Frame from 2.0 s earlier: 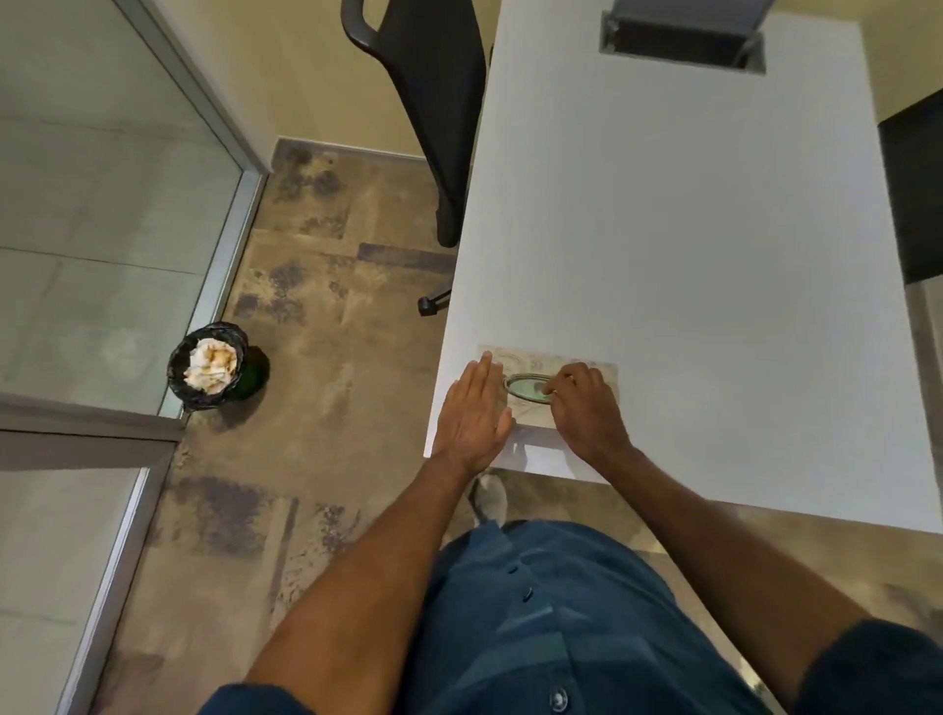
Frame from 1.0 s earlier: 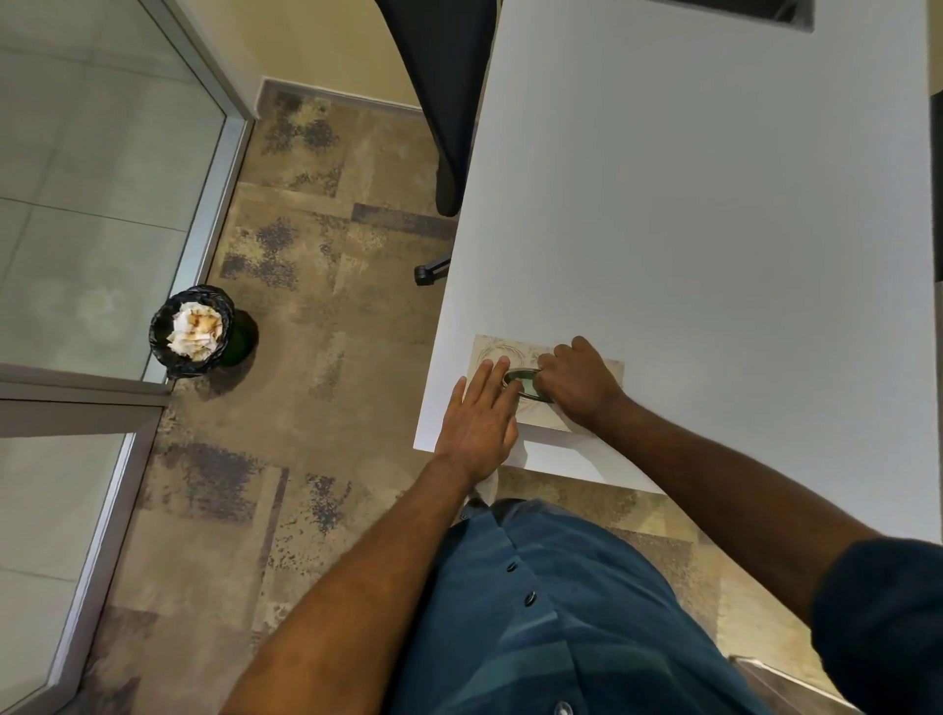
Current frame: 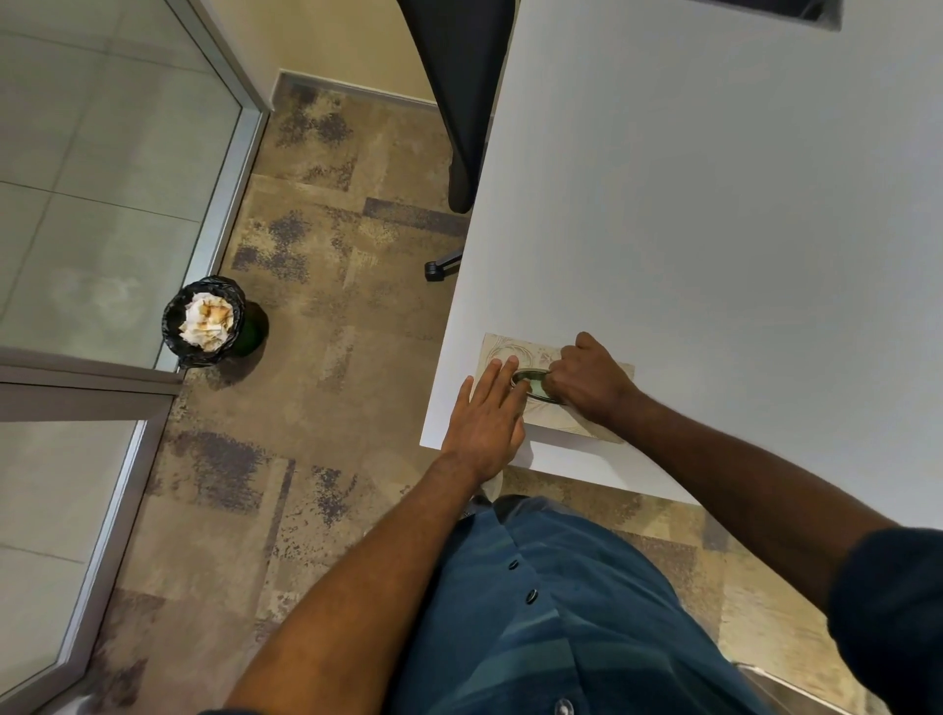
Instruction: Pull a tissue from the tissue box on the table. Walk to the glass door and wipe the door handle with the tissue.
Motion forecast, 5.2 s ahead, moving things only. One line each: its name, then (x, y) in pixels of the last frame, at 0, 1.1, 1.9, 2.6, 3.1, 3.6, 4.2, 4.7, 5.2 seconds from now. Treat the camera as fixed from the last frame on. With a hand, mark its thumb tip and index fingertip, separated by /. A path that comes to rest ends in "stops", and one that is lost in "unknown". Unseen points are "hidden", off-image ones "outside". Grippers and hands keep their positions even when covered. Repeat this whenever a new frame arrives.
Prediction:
white paper tissue: hidden (581, 371) (430, 383) outside outside outside outside outside outside
left hand: (521, 415)/(522, 377) (522, 415)/(522, 376) (407, 368)/(415, 365) outside outside outside outside outside outside
right hand: (552, 385)/(559, 378) (602, 354)/(602, 353) (449, 364)/(443, 347) outside outside outside outside outside outside

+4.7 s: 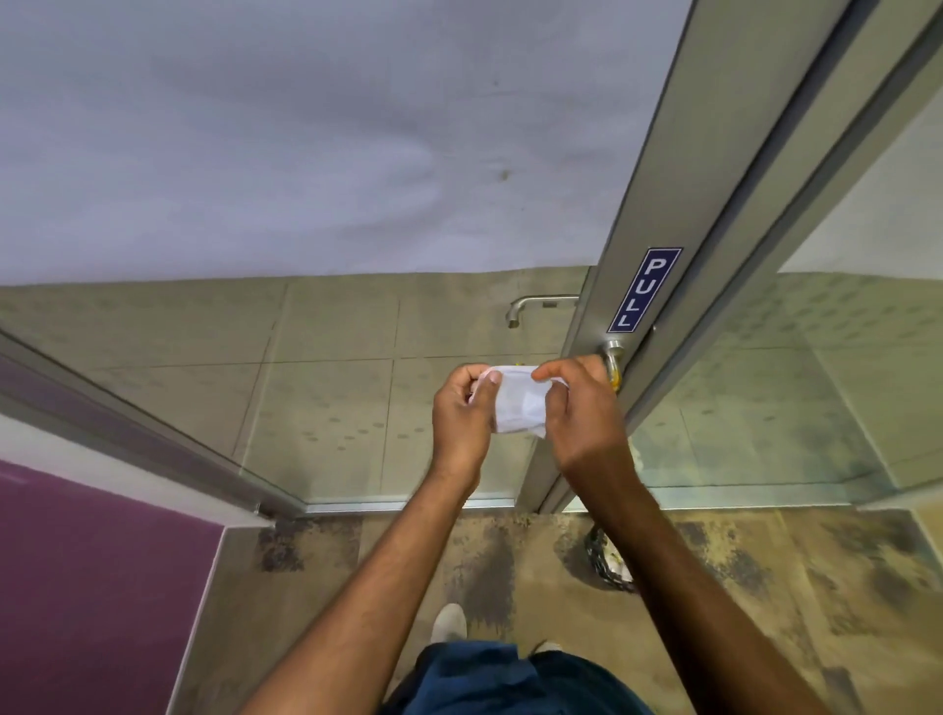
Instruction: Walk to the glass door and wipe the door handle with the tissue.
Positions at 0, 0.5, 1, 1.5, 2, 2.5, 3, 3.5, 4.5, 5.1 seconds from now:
white paper tissue: (519, 400) (503, 371) (508, 356) (511, 379) (508, 366) (508, 372) (515, 383) (521, 347) (531, 356) (531, 390)
left hand: (489, 378)/(497, 382) (476, 364)/(484, 356) (463, 289)/(483, 264) (466, 226)/(493, 192) stops
right hand: (562, 384)/(542, 378) (531, 382)/(538, 383) (502, 354)/(518, 376) (529, 380)/(536, 367) (521, 361)/(525, 376) (524, 373)/(530, 381) (534, 410)/(536, 371) (523, 357)/(531, 380) (529, 370)/(533, 386) (533, 402)/(539, 391)

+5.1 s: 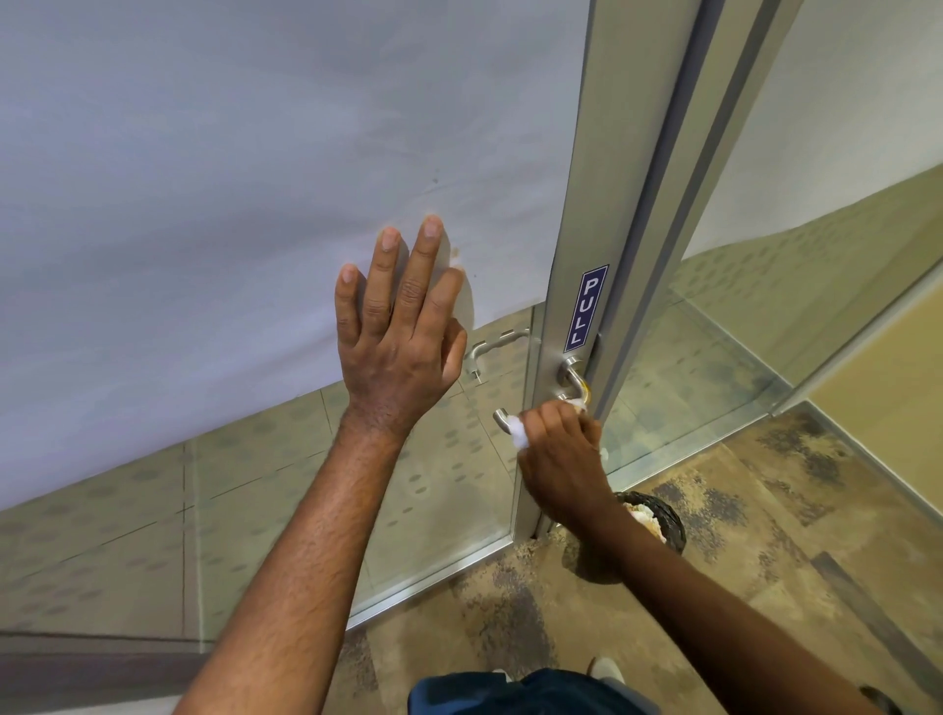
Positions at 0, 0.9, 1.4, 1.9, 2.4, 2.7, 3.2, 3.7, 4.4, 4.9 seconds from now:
white paper tissue: (519, 431) (574, 401) (569, 395) (578, 404) (560, 408) (557, 402) (564, 408) (556, 403) (590, 382) (568, 388)
right hand: (526, 441)/(526, 429) (576, 403)/(578, 391) (571, 373)/(563, 403) (575, 383)/(573, 394) (570, 379)/(563, 391) (581, 365)/(551, 384) (568, 393)/(561, 394) (582, 366)/(548, 388) (573, 410)/(568, 390) (549, 414)/(548, 416)

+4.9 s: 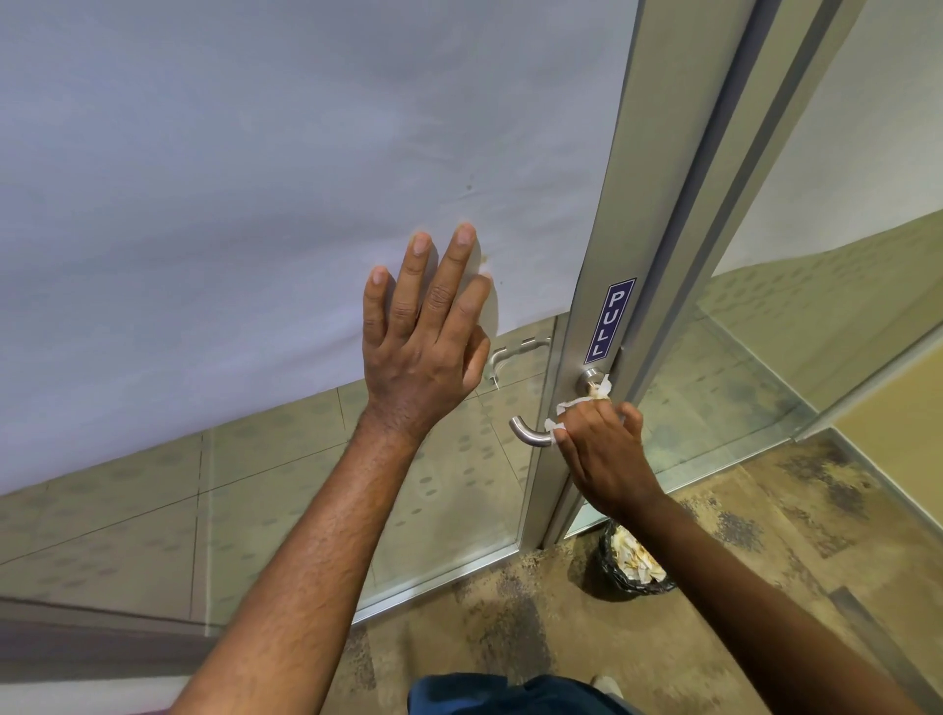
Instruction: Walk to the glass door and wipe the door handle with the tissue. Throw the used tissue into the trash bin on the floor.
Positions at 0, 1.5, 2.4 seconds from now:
white paper tissue: (585, 400) (574, 401) (793, 478)
left hand: (458, 311)/(469, 274) (452, 314)/(466, 270) (724, 454)/(727, 439)
right hand: (565, 425)/(563, 427) (540, 441)/(528, 408) (805, 489)/(788, 459)

